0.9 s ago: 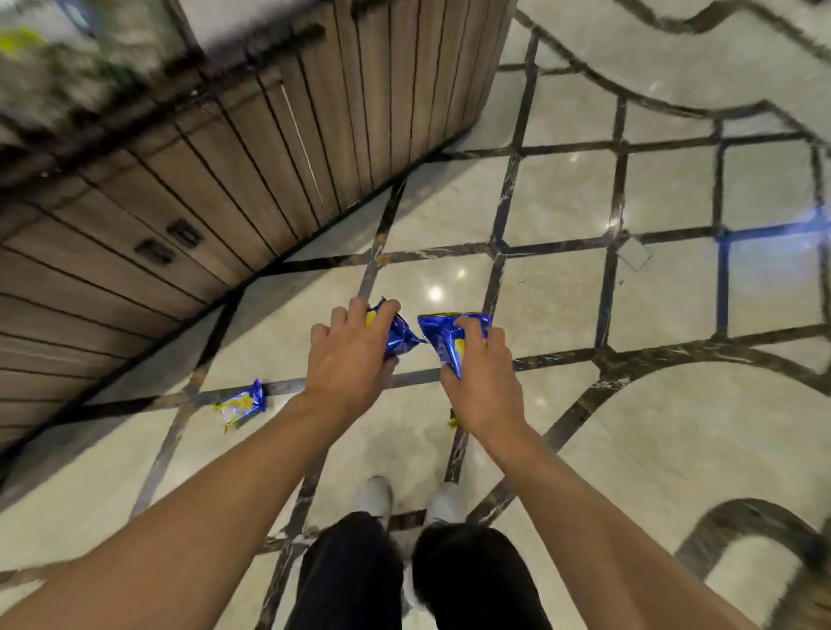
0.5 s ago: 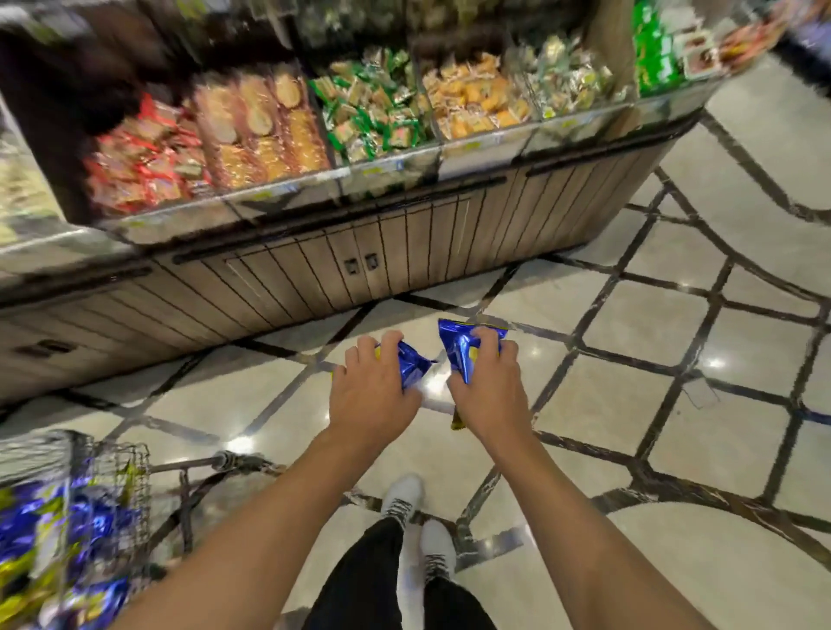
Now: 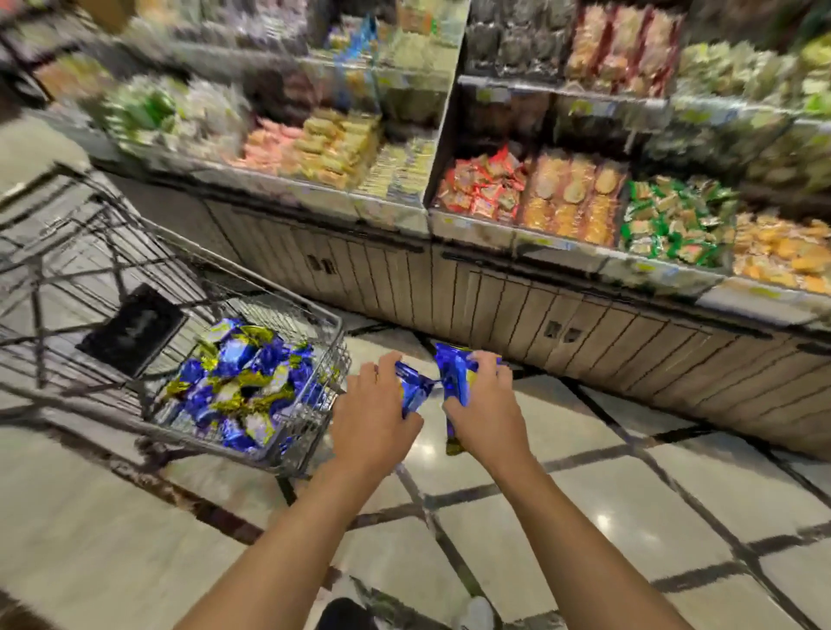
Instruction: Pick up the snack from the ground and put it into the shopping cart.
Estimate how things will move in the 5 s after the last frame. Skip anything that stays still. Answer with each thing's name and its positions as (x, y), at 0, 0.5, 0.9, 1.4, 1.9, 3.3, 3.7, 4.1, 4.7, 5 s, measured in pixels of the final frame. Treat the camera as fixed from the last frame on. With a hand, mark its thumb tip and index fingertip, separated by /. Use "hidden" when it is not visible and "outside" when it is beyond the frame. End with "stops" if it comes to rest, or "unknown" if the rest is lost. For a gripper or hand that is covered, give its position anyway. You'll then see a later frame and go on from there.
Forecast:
blue and gold snack packet: (409, 387) (143, 380) (92, 343) (125, 327) (172, 360) (169, 385) stops
blue and gold snack packet: (458, 378) (208, 360) (156, 339) (170, 339) (190, 379) (188, 389) stops
left hand: (412, 411)/(396, 357) (157, 395)/(122, 357) (107, 355)/(73, 325) (129, 339)/(117, 315) (174, 371)/(165, 350) (221, 336)/(235, 317) (305, 363)/(312, 336) (337, 338)/(338, 319) (414, 342)/(412, 329) (433, 387)/(431, 375)
right hand: (452, 400)/(466, 364) (199, 382)/(207, 340) (148, 358)/(156, 322) (157, 354)/(175, 328) (172, 387)/(197, 366) (247, 345)/(256, 339) (349, 371)/(356, 363) (372, 338)/(374, 332) (437, 340)/(436, 335) (454, 380)/(454, 374)

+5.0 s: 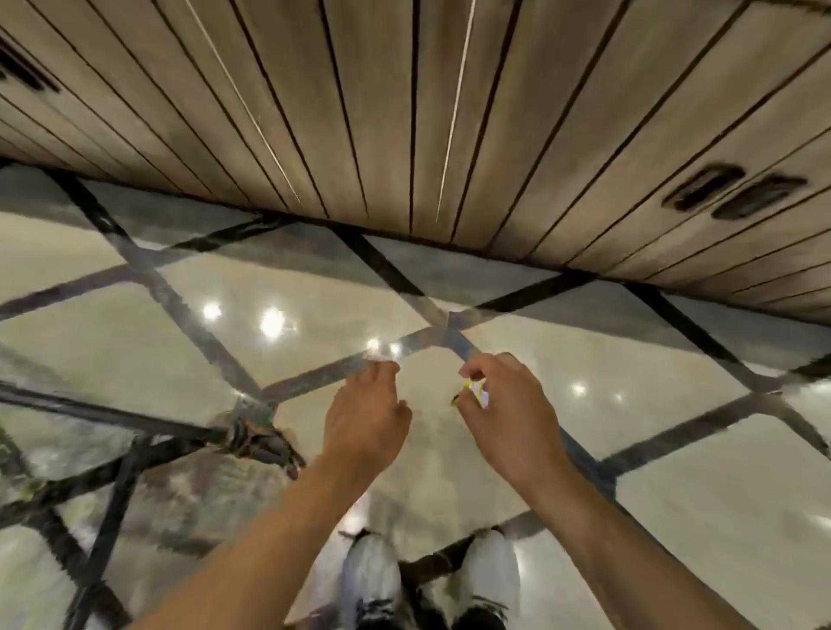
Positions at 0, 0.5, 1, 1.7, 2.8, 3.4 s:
blue and gold snack packet: (478, 392) (493, 390) (464, 375) hidden hidden hidden
left hand: (403, 396)/(394, 359) (433, 421)/(431, 387) (426, 405)/(423, 379) unknown
right hand: (463, 389)/(459, 367) (472, 414)/(471, 375) (454, 386)/(456, 353) unknown

